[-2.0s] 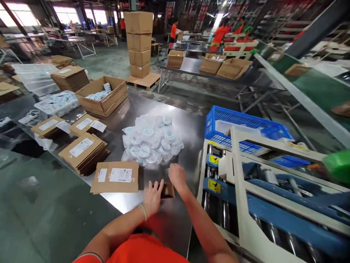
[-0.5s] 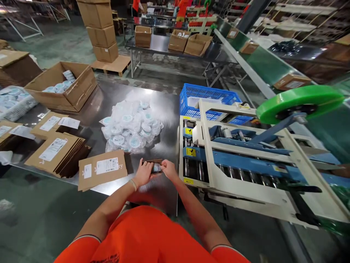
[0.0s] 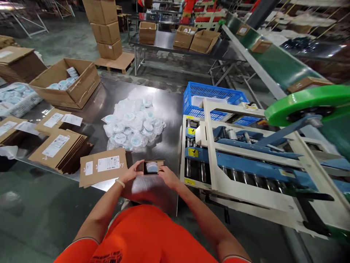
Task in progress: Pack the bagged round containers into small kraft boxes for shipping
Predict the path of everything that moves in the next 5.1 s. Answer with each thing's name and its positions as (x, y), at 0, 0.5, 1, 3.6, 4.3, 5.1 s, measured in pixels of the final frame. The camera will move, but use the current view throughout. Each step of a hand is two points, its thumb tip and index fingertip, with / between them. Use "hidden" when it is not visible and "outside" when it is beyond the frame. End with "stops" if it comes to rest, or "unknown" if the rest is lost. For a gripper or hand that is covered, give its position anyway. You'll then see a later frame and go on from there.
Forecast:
small kraft box: (150, 167) (153, 167) (173, 144) hidden hidden hidden
small kraft box: (103, 166) (103, 166) (103, 166) (160, 178) (162, 173) (153, 166)
left hand: (144, 172)/(145, 161) (150, 169)/(149, 160) (169, 149)/(169, 137) (168, 162)/(167, 160) (154, 173)/(154, 173) (154, 165)/(145, 154)
right hand: (159, 175)/(158, 178) (158, 170)/(154, 162) (166, 174)/(168, 169) (153, 172)/(151, 173) (154, 173)/(154, 174) (156, 168)/(159, 161)

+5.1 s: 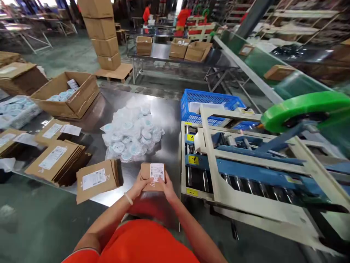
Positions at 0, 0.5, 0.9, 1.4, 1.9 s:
bagged round container: hidden (135, 150) (136, 146) (155, 176) hidden
left hand: (153, 175)/(145, 164) (147, 185)/(151, 169) (148, 187)/(151, 170) (155, 183)/(150, 168) (155, 183)/(153, 178)
right hand: (156, 178)/(159, 171) (138, 156)/(132, 149) (136, 153)/(131, 150) (162, 178)/(152, 176) (158, 172)/(153, 171)

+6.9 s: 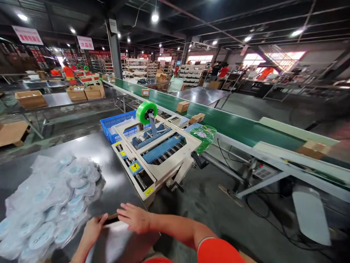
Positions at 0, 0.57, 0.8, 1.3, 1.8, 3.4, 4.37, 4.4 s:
small kraft box: (112, 219) (122, 213) (124, 210) (123, 211) (104, 229) (114, 218) (109, 222) (109, 222)
left hand: (110, 214)/(111, 221) (115, 213)/(113, 209) (123, 221)/(123, 222) (123, 206)/(113, 204) (107, 238)/(88, 229) (118, 226)/(111, 215) (105, 232)/(100, 220) (106, 230)/(103, 219)
right hand: (125, 234)/(116, 227) (117, 215)/(122, 217) (118, 214)/(123, 218) (132, 224)/(123, 205) (103, 208)/(104, 208) (121, 205)/(119, 206) (121, 221)/(125, 223) (121, 221)/(125, 223)

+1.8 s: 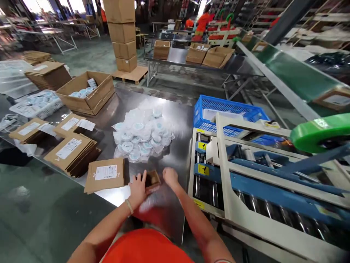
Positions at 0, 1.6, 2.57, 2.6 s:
small kraft box: (150, 181) (160, 184) (156, 182) (156, 182)
left hand: (148, 187)/(144, 170) (160, 192)/(160, 179) (152, 185)/(152, 174) (153, 186)/(154, 175)
right hand: (158, 168)/(158, 170) (170, 183)/(168, 180) (162, 191)/(164, 196) (162, 191)/(164, 196)

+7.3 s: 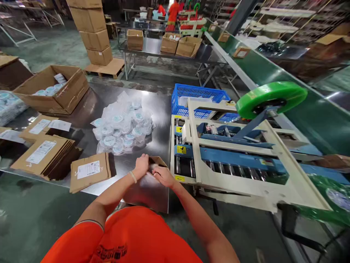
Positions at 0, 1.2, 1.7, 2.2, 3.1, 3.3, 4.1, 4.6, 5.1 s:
small kraft box: (155, 165) (150, 167) (139, 167) (136, 168) (144, 161) (146, 163) (145, 163) (142, 164) (144, 166)
bagged round container: hidden hidden hidden (138, 132) (144, 155) (146, 163) (144, 163) (143, 163) hidden
left hand: (147, 160)/(147, 158) (155, 166)/(148, 154) unknown
right hand: (152, 172)/(153, 175) (146, 182)/(152, 162) (141, 168)/(139, 167) (133, 133)/(134, 128) unknown

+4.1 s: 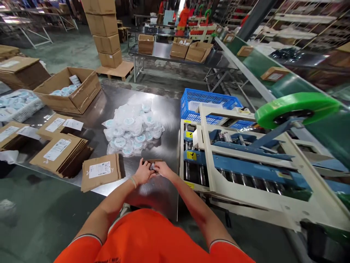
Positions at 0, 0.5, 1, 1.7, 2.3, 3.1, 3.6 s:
small kraft box: (154, 167) (151, 168) (153, 170) (152, 168) (154, 168) (158, 160) (194, 142)
left hand: (156, 175)/(155, 173) (152, 171)/(149, 165) (153, 177)/(148, 160) (152, 176)/(145, 158) (149, 175)/(150, 161) (158, 167)/(154, 153) (196, 153)/(193, 137)
right hand: (152, 169)/(155, 171) (157, 172)/(156, 173) (159, 172)/(155, 164) (151, 176)/(149, 169) (149, 175)/(148, 167) (166, 172)/(174, 164) (170, 178)/(173, 171)

